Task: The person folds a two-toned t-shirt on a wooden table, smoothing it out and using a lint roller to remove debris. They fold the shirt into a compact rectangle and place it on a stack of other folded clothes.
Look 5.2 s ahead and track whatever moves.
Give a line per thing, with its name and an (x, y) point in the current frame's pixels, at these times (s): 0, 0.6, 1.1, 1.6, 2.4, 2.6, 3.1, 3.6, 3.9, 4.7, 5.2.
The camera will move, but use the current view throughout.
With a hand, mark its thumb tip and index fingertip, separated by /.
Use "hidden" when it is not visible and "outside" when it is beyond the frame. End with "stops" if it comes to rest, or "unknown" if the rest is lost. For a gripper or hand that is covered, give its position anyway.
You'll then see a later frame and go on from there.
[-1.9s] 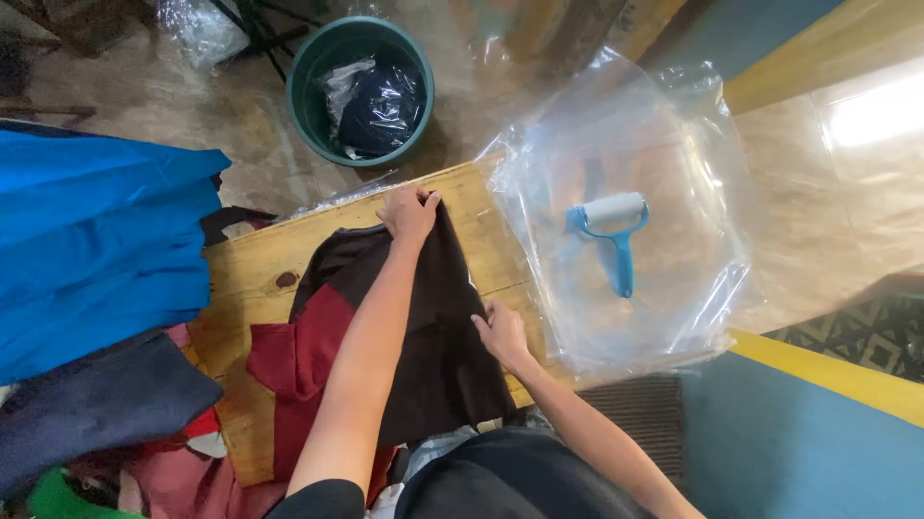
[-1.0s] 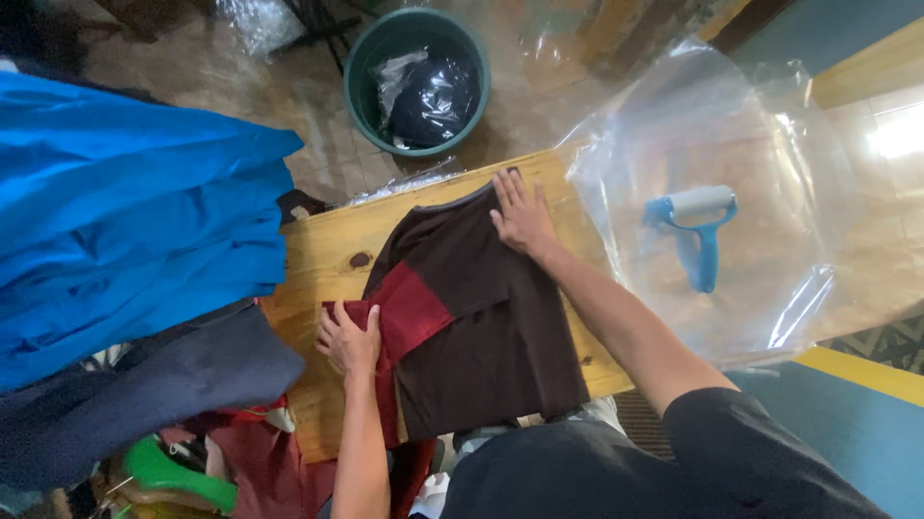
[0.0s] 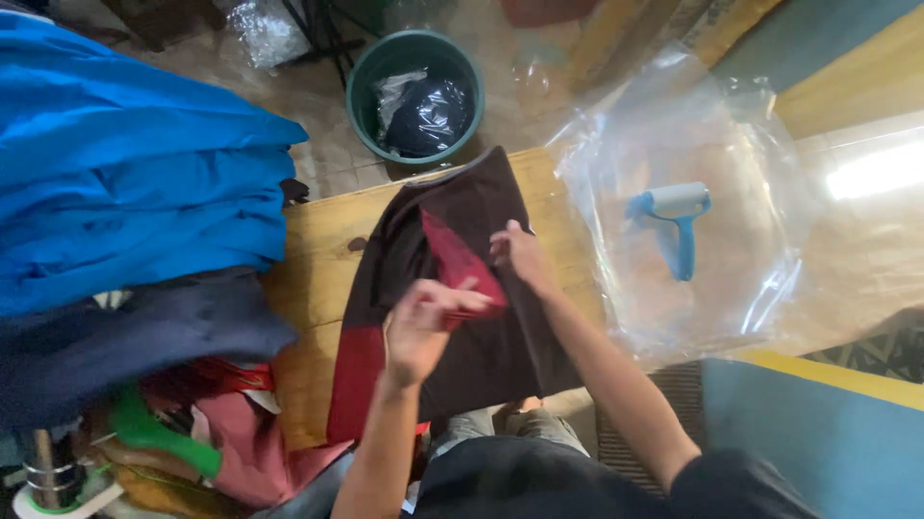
brown and red long-sleeved shirt: (455, 288) (473, 295) (478, 294) (479, 302) (472, 288) (465, 294) (466, 302) (466, 305) (470, 312) (463, 283) (469, 289)
left hand: (432, 306)/(452, 312) (580, 384)/(585, 379) (476, 211)/(492, 193) (513, 190)/(517, 192) (515, 304)/(478, 289) (532, 357)/(505, 343) (556, 417)/(518, 404) (541, 440)/(531, 442) (471, 356)/(466, 354) (481, 294)/(483, 308) (484, 278)/(485, 286)
right hand: (513, 219)/(489, 238) (552, 342)/(558, 353) (568, 397)/(561, 387) (578, 418)/(573, 414) (575, 386)/(578, 400) (576, 385)/(590, 386) (558, 402)/(571, 396) (574, 425)/(590, 406) (561, 322)/(565, 313) (507, 167)/(515, 175) (508, 173)/(517, 174)

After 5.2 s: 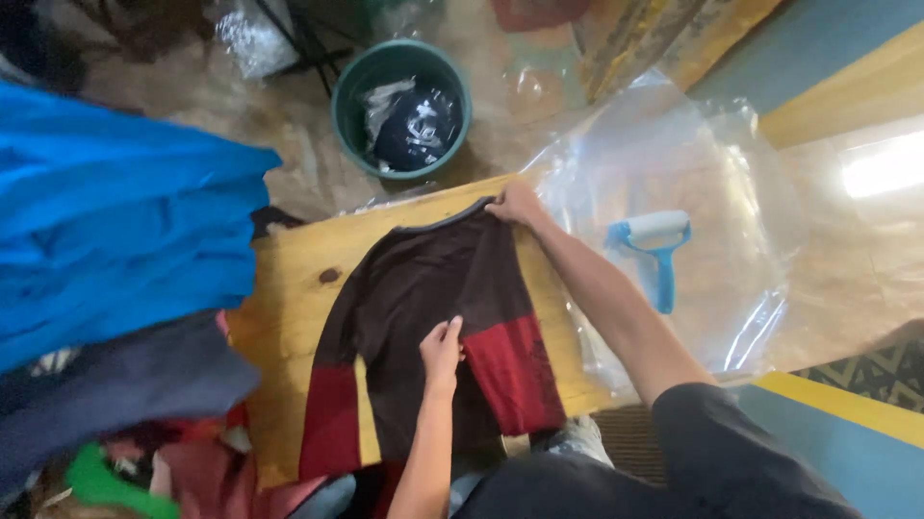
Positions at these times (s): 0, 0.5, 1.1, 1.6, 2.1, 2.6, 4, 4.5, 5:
brown and red long-sleeved shirt: (445, 332) (453, 329) (451, 330) (445, 334) (452, 329) (447, 329) (436, 315) (440, 341) (441, 339)
left hand: (458, 322)/(460, 329) (470, 246)/(462, 243) (502, 196)/(491, 200) (499, 236)/(495, 227) (523, 243)/(523, 232) (532, 244)/(521, 246) (471, 338)/(456, 310) (505, 424)/(496, 389) (522, 434)/(494, 418)
right hand: (485, 209)/(496, 208) (517, 278)/(518, 255) (506, 348)/(521, 313) (524, 335)/(533, 328) (530, 328)/(531, 333) (528, 327)/(534, 336) (506, 345)/(513, 314) (549, 436)/(573, 420) (556, 434)/(563, 423)

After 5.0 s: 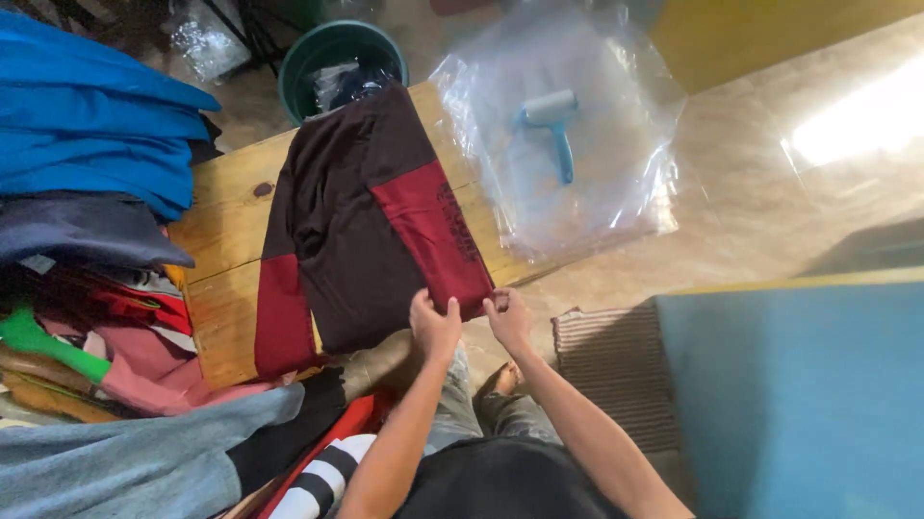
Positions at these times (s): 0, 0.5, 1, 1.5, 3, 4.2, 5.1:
brown and red long-sleeved shirt: (368, 216) (370, 214) (353, 208) (352, 204) (368, 202) (374, 183) (403, 188)
left hand: (453, 300)/(427, 290) (461, 306)/(445, 308) (301, 275)/(286, 270) (236, 231)/(230, 230) (264, 234)/(233, 213) (294, 130)/(299, 138) (346, 109)/(340, 118)
right hand: (487, 301)/(494, 293) (494, 300)/(495, 297) (414, 225)/(412, 208) (400, 196)/(410, 164) (399, 154)/(414, 122) (387, 280)/(394, 276) (457, 334)/(470, 325)

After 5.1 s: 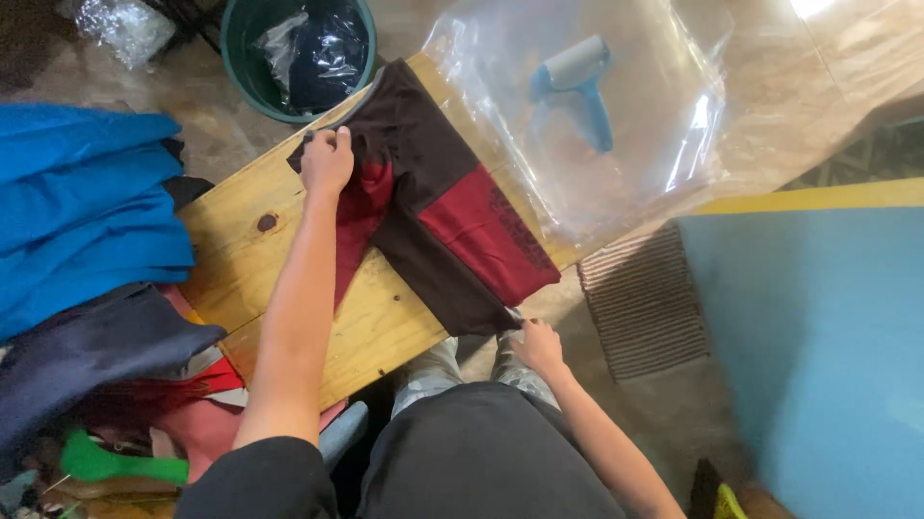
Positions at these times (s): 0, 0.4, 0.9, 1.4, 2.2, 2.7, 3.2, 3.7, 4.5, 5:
brown and red long-sleeved shirt: (426, 202) (421, 203) (412, 200) (402, 185) (408, 202) (411, 216) (407, 230) (395, 226) (406, 231) (399, 225)
left hand: (343, 127)/(334, 135) (425, 268)/(394, 248) (374, 206)/(345, 183) (415, 238)/(387, 216) (418, 321)/(409, 305) (428, 344)/(423, 339) (436, 359)/(432, 355) (441, 340)/(427, 348) (428, 312)/(421, 318) (381, 283)/(373, 276)
right hand: (513, 341)/(521, 326) (487, 284)/(491, 269) (451, 244)/(446, 221) (444, 225)/(433, 191) (471, 304)/(459, 278) (464, 316)/(460, 301) (455, 304)/(463, 285) (465, 326)/(477, 317) (449, 278)/(461, 278) (360, 170)/(365, 157)

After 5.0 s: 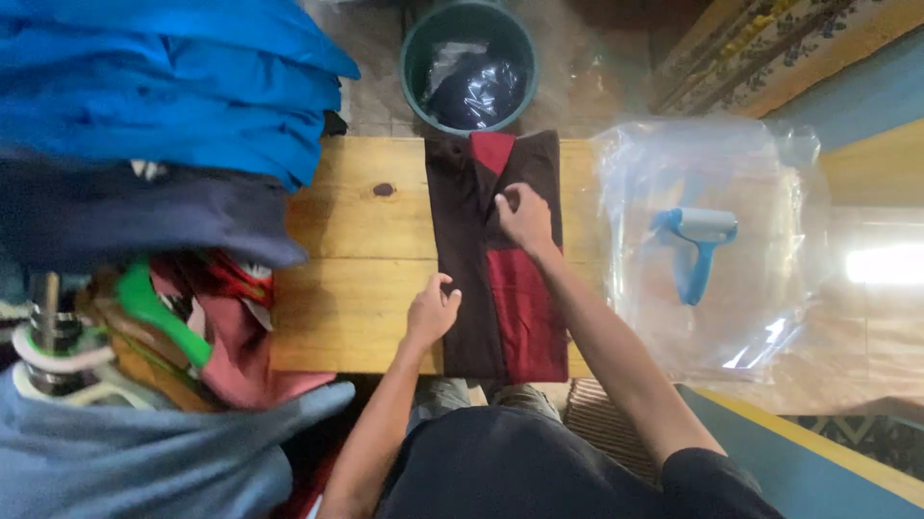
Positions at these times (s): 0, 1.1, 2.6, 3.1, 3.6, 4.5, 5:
left hand: (456, 294)/(449, 283) (448, 167)/(439, 138) (437, 295)/(450, 293) (472, 245)/(460, 232) (453, 197)/(453, 194) (449, 142)/(447, 148) (431, 158)/(431, 168)
right hand: (500, 197)/(508, 189) (534, 157)/(526, 166) (508, 348)/(492, 348) (502, 251)/(497, 246) (474, 212)/(480, 218) (504, 219)/(507, 220) (499, 222)/(504, 230)

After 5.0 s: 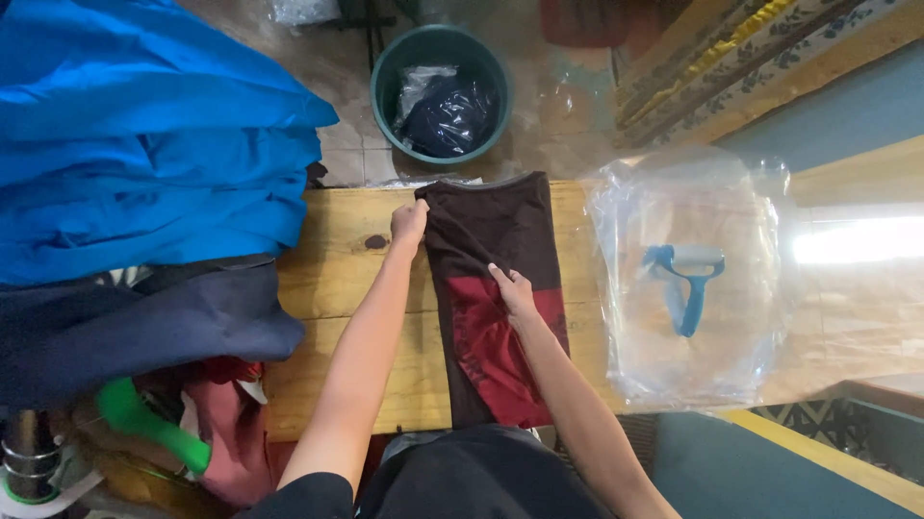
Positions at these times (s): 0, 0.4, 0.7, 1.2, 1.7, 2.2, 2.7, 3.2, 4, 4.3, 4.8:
brown and red long-sleeved shirt: (498, 296) (496, 296) (492, 297) (495, 294) (497, 293) (497, 293) (496, 291) (498, 298) (506, 322) (503, 327) (497, 309)
left hand: (424, 206)/(423, 214) (437, 198)/(436, 205) (419, 207)/(423, 210) (424, 208)/(419, 211) (427, 214)/(423, 213) (437, 195)/(431, 194) (432, 191)/(417, 174) (475, 351)/(466, 363) (491, 425)/(473, 406) (487, 432)/(464, 408) (472, 431)/(464, 421)
right hand: (497, 267)/(501, 272) (489, 276)/(491, 283) (488, 285)/(493, 286) (468, 315)/(488, 314) (469, 311)/(479, 304) (500, 268)/(504, 274) (496, 292)/(514, 283) (500, 365)/(505, 357) (502, 431)/(502, 414) stops

